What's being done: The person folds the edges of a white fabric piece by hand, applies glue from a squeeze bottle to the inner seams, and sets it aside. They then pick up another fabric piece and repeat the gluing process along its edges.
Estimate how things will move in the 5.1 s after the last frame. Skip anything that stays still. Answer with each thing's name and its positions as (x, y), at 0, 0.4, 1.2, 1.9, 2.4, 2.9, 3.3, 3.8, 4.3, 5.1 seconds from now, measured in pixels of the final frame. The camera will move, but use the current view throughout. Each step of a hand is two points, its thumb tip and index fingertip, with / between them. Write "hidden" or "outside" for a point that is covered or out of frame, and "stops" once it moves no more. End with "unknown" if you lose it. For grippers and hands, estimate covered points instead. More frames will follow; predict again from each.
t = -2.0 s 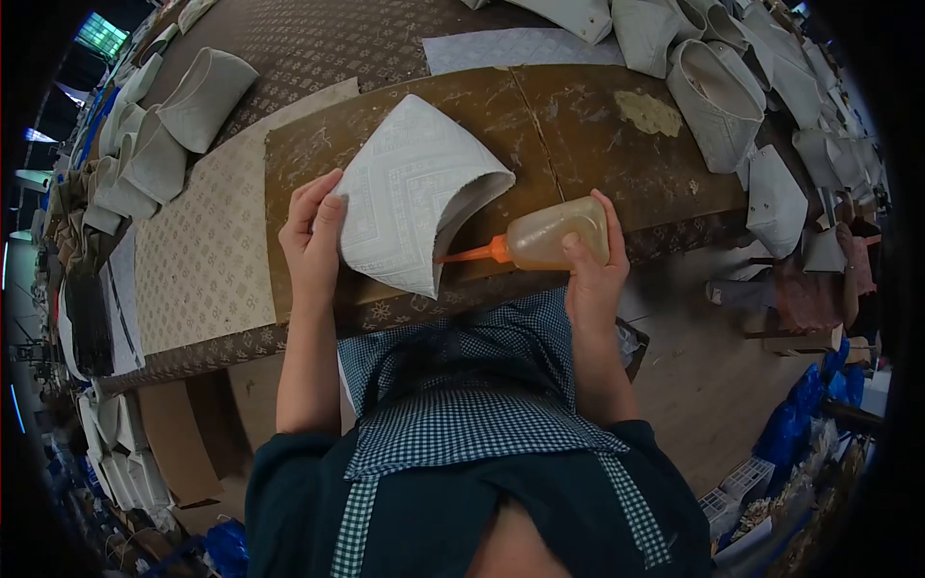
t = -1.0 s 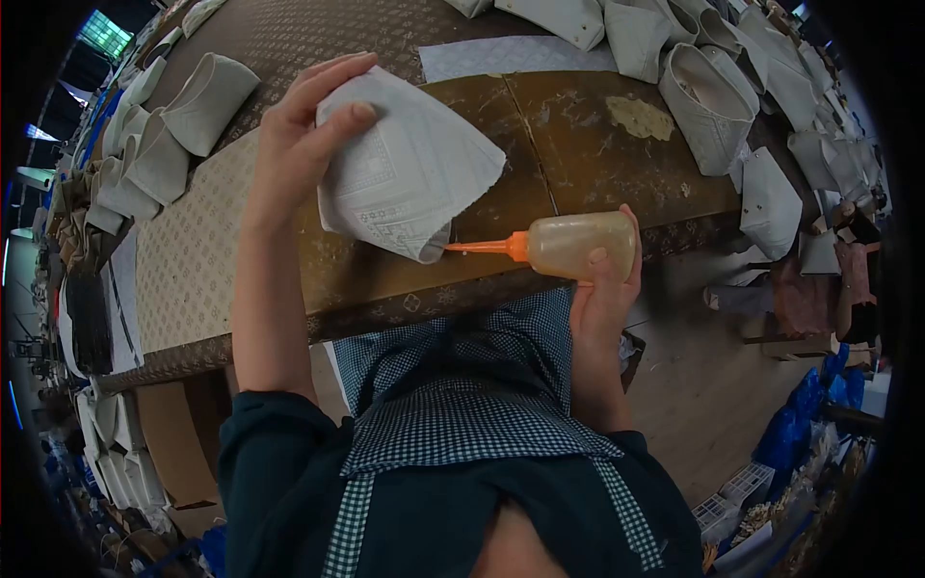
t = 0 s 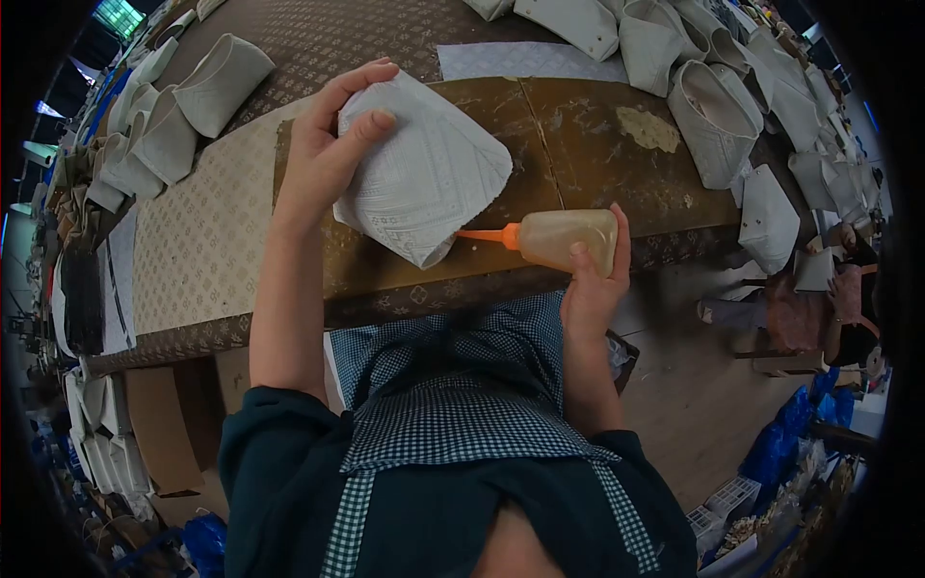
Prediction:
glue squeeze bottle with orange nozzle: (562, 238) (559, 246) (600, 239) (545, 206) (613, 197) (647, 187) (652, 194) (630, 226) (627, 244) (607, 221)
white embossed fabric bag shell: (421, 168) (421, 170) (387, 143) (187, 166) (275, 24) stops
white embossed fabric bag shell: (490, 7) (490, 7) (490, 7) (490, 7) (490, 7) outside outside (402, 159) (458, 171) (482, 160)
left hand: (394, 117)/(393, 75) (398, 121)/(396, 75) (282, 131)/(275, 82) (192, 200)/(176, 214) (316, 61)/(299, 53) outside/(467, 4) (382, 24)/(377, 27) (322, 263)/(290, 214) (353, 193)/(350, 170) (365, 185)/(365, 163)
right hand: (572, 245)/(614, 208) (569, 250)/(608, 211) (619, 250)/(645, 215) (558, 208)/(589, 172) (633, 205)/(656, 187) (667, 198)/(685, 190) (674, 203)/(687, 190) (657, 237)/(665, 211) (642, 254)/(674, 226) (614, 226)/(657, 204)

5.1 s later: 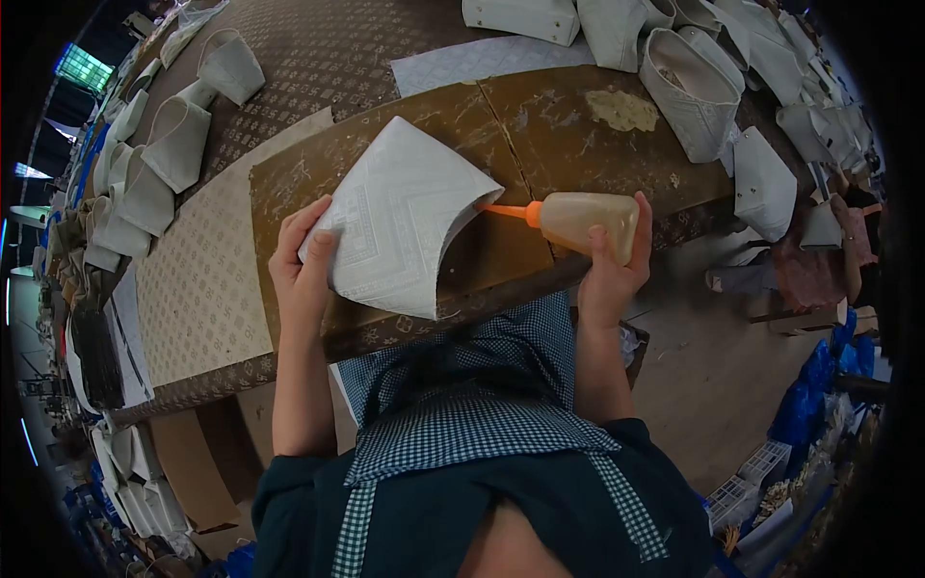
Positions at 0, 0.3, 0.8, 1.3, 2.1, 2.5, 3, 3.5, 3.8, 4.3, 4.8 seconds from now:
glue squeeze bottle with orange nozzle: (584, 223) (570, 226) (549, 232) (530, 246) (533, 267) (574, 246) (540, 242) (545, 251) (531, 268) (592, 250) (601, 215)
white embossed fabric bag shell: (402, 217) (400, 216) (393, 217) (392, 219) (396, 224) (369, 172) (350, 189) (352, 194) (353, 195) (377, 166) (388, 209)
left hand: (328, 230)/(326, 206) (325, 229)/(326, 205) (326, 229)/(328, 203) (327, 230)/(328, 203) (428, 124)/(414, 113) (341, 114)/(339, 77) (323, 145)/(314, 105) (329, 153)/(315, 112) (330, 156)/(314, 119) (337, 176)/(305, 124) (327, 244)/(313, 207)
right hand: (592, 227)/(636, 196) (580, 228)/(620, 193) (557, 234)/(594, 192) (541, 247)/(571, 199) (553, 265)/(568, 219) (586, 250)/(621, 206) (546, 255)/(595, 202) (553, 262)/(603, 216) (541, 274)/(583, 227) (609, 259)/(638, 223) (612, 223)/(660, 195)

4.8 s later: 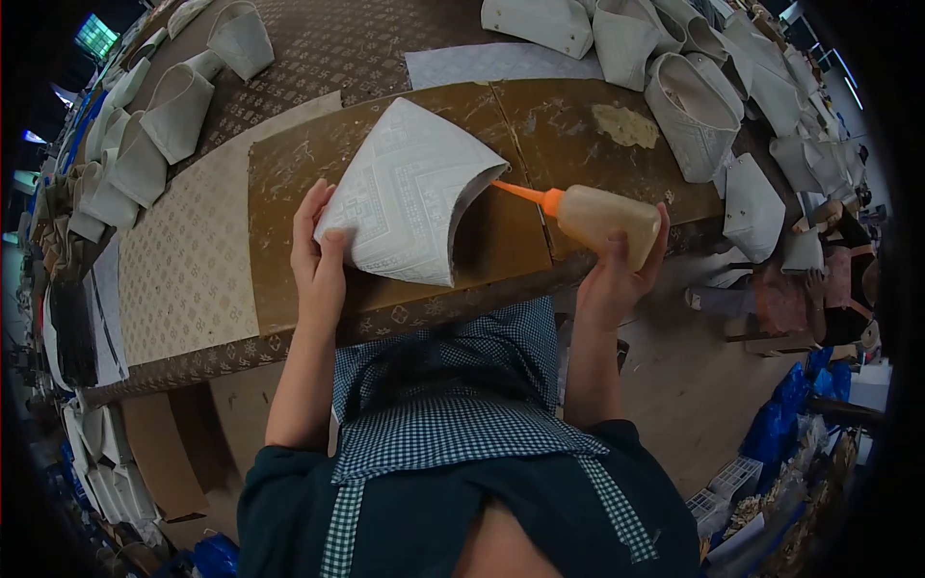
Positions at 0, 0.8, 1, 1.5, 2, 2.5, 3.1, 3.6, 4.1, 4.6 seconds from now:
glue squeeze bottle with orange nozzle: (604, 221) (573, 205) (567, 205) (549, 217) (545, 238) (548, 247) (554, 234) (552, 251) (547, 257) (555, 249)
white embossed fabric bag shell: (406, 194) (413, 186) (413, 186) (410, 185) (414, 186) (412, 191) (404, 173) stops
left hand: (334, 225)/(320, 187) (342, 196)/(342, 174) (342, 197)/(342, 174) (340, 196)/(342, 174) (337, 184)/(338, 159) (453, 103)/(427, 89) (358, 135)/(351, 83) (371, 144)/(361, 90) (378, 149)/(365, 95) (381, 148)/(372, 92)
right hand: (616, 229)/(661, 208) (584, 205)/(621, 179) (576, 206)/(611, 177) (560, 216)/(590, 181) (555, 235)/(576, 195) (558, 247)/(578, 203) (563, 240)/(607, 199) (559, 256)/(602, 215) (560, 264)/(598, 224) (561, 257)/(610, 218)

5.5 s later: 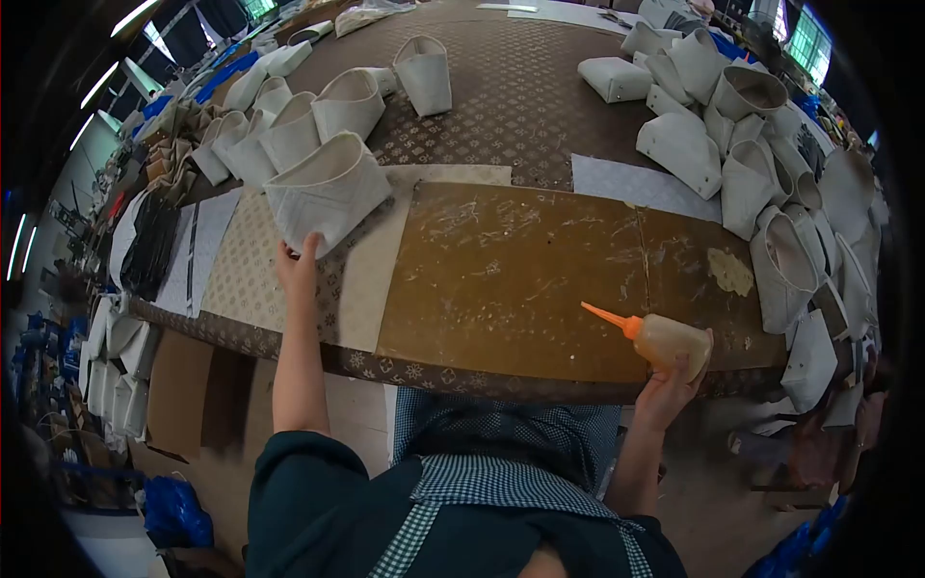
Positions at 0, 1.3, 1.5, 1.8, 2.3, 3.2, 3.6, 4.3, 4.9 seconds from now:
glue squeeze bottle with orange nozzle: (669, 344) (742, 355) (742, 357) (742, 356) (694, 388) (678, 365) (679, 366) (655, 364) (640, 370)
white embossed fabric bag shell: (328, 194) (495, 113) stops
white embossed fabric bag shell: (682, 152) (704, 158) (698, 155) (612, 192) (524, 292) (569, 318) (566, 315) stops
left hand: (313, 231)/(299, 233) (667, 130)/(645, 133) (654, 137)/(633, 132) (536, 176)/(535, 167) (481, 248)/(479, 222) (534, 267)/(537, 245) (532, 264)/(537, 244) stops
right hand: (683, 353)/(709, 332) (756, 366)/(765, 361) (756, 367)/(764, 361) (757, 366)/(767, 357) (708, 400)/(730, 379) (677, 372)/(722, 357) (680, 372)/(722, 357) (662, 368)/(697, 345) (648, 373)/(677, 342)

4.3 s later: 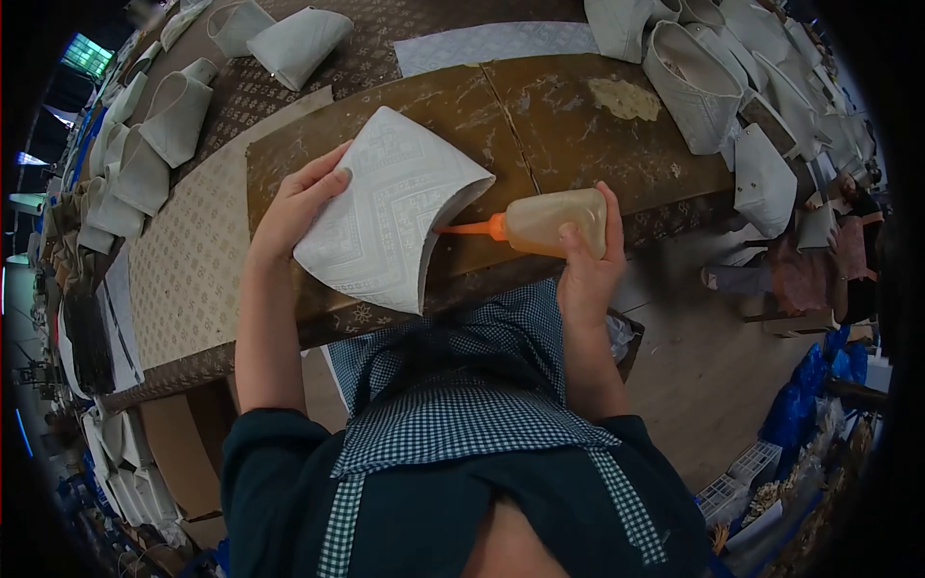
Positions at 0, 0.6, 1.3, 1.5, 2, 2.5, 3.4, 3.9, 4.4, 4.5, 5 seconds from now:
glue squeeze bottle with orange nozzle: (551, 224) (532, 238) (585, 226) (561, 214) (548, 228) (549, 244) (605, 244) (572, 190) (548, 188) (542, 188) (523, 194)
white embossed fabric bag shell: (390, 210) (390, 209) (396, 149) (389, 165) (393, 168) (393, 171) (411, 154) (371, 191) stops
left hand: (345, 174)/(354, 147) (344, 171)/(352, 148) (363, 93)/(361, 49) (345, 123)/(341, 75) (357, 127)/(348, 77) (358, 132)/(344, 82) (341, 186)/(331, 101) (291, 214)/(291, 188) stops
right hand: (560, 226)/(599, 186) (542, 238)/(571, 190) (596, 231)/(634, 185) (572, 221)/(616, 174) (558, 233)/(602, 187) (559, 250)/(602, 206) (620, 252)/(651, 218) (574, 198)/(636, 164) (556, 188)/(598, 153) (551, 187)/(592, 153) (534, 192)/(566, 151)

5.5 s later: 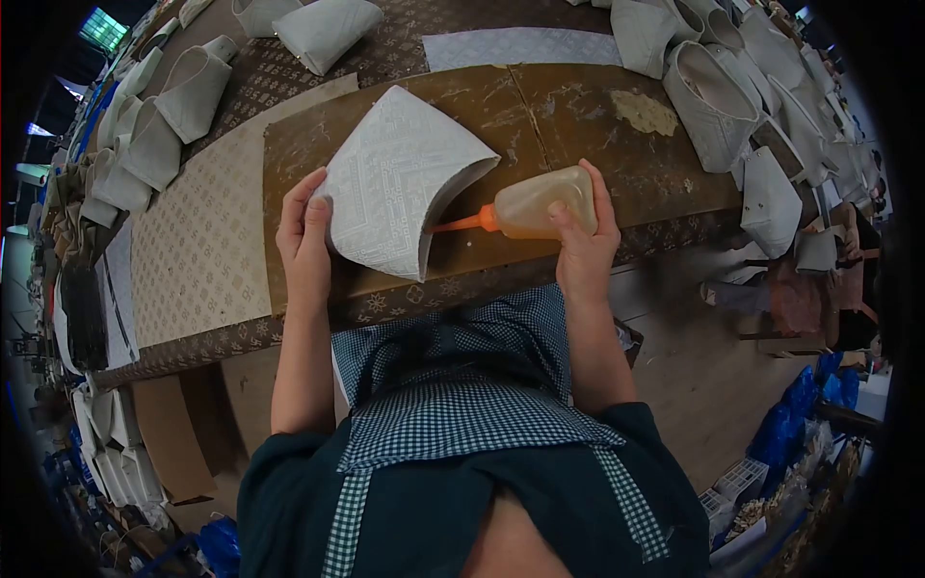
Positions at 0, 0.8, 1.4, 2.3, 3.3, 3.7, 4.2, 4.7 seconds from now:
glue squeeze bottle with orange nozzle: (546, 211) (543, 234) (583, 233) (549, 240) (589, 226) (566, 203) (593, 204) (718, 285)
white embossed fabric bag shell: (402, 182) (405, 187) (381, 166) (347, 204) (243, 124) (152, 206) (174, 125) (304, 24)
left hand: (320, 198)/(322, 175) (353, 137)/(354, 120) (362, 99)/(357, 55) (350, 139)/(339, 80) (217, 147)/(181, 118) (188, 231)/(175, 247) (197, 146)/(170, 167) (684, 127)/(700, 89)

